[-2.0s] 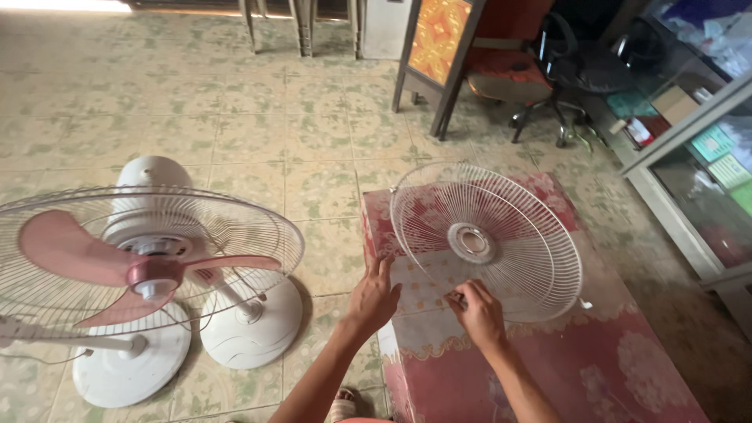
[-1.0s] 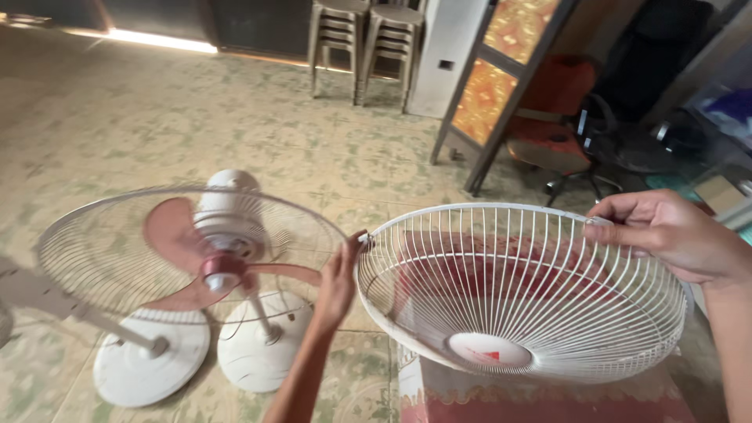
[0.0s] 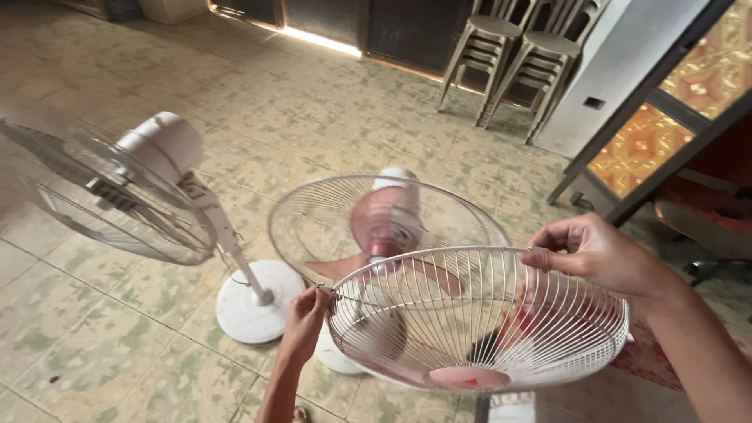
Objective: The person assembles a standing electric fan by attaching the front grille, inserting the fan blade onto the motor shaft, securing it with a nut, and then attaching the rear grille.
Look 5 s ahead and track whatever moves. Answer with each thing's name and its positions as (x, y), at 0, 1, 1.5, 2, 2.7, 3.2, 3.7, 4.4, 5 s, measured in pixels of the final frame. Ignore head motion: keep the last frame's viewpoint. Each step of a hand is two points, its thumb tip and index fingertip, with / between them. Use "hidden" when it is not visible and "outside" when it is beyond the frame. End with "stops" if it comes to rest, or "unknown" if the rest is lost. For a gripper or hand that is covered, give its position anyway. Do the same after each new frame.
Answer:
white wire front fan grille: (476, 322) (360, 249) (371, 249) (380, 249) (378, 245) (373, 247) stops
left hand: (324, 287)/(337, 299) (251, 234)/(256, 225) (268, 238)/(273, 231) (277, 246)/(276, 237) (271, 241)/(274, 233) (269, 236)/(266, 227) (275, 242)/(275, 234) (272, 241)/(273, 233) (278, 238)/(284, 234)
right hand: (527, 262)/(529, 263) (401, 172)/(402, 169) (420, 185)/(420, 180) (427, 194)/(428, 186) (425, 195)/(426, 186) (426, 190)/(427, 182) (427, 192)/(430, 186) (419, 207)/(425, 200) (420, 200)/(425, 203)

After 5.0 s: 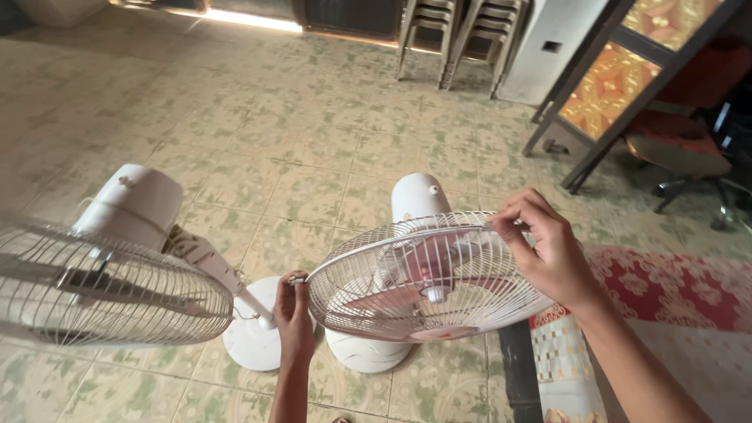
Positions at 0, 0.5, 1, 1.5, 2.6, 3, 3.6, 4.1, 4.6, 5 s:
white wire front fan grille: (428, 284) (426, 285) (429, 291) (411, 288) (424, 285) (417, 285) (421, 288) (458, 303) (462, 317) (459, 297)
left hand: (301, 283)/(305, 275) (322, 276)/(307, 264) (563, 260)/(570, 235) (553, 268)/(548, 264) (542, 265)/(541, 271) (534, 261)/(532, 268) (520, 269)/(522, 273) (550, 253)/(543, 246) (324, 309)/(291, 301) (296, 288)/(306, 285)
right hand: (492, 227)/(495, 228) (511, 225)/(510, 222) (565, 281)/(573, 272) (545, 282)/(542, 277) (554, 290)/(528, 291) (554, 291)/(537, 295) (592, 277)/(560, 292) (579, 274)/(571, 259) (465, 286)/(464, 257) (371, 277)/(376, 244)

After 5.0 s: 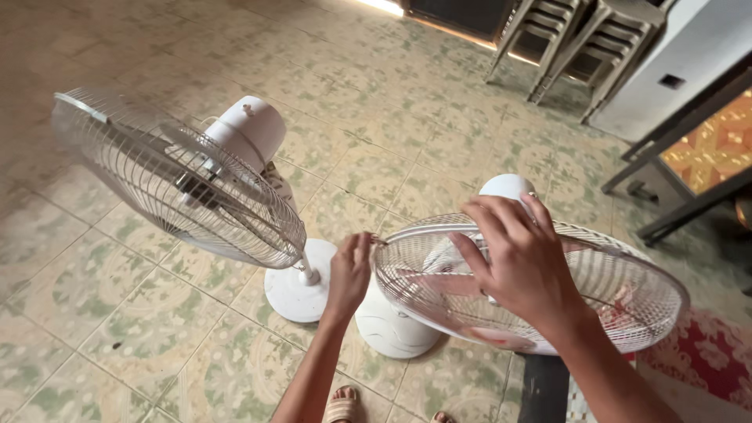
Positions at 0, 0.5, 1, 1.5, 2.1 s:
left hand: (365, 236)/(372, 238) (381, 238)/(390, 244) (392, 240)/(396, 240) (383, 240)/(402, 245) (380, 235)/(403, 240)
right hand: (455, 238)/(467, 210) (435, 237)/(450, 234) (441, 233)/(454, 232) (438, 225)/(452, 225) (436, 217)/(441, 215)

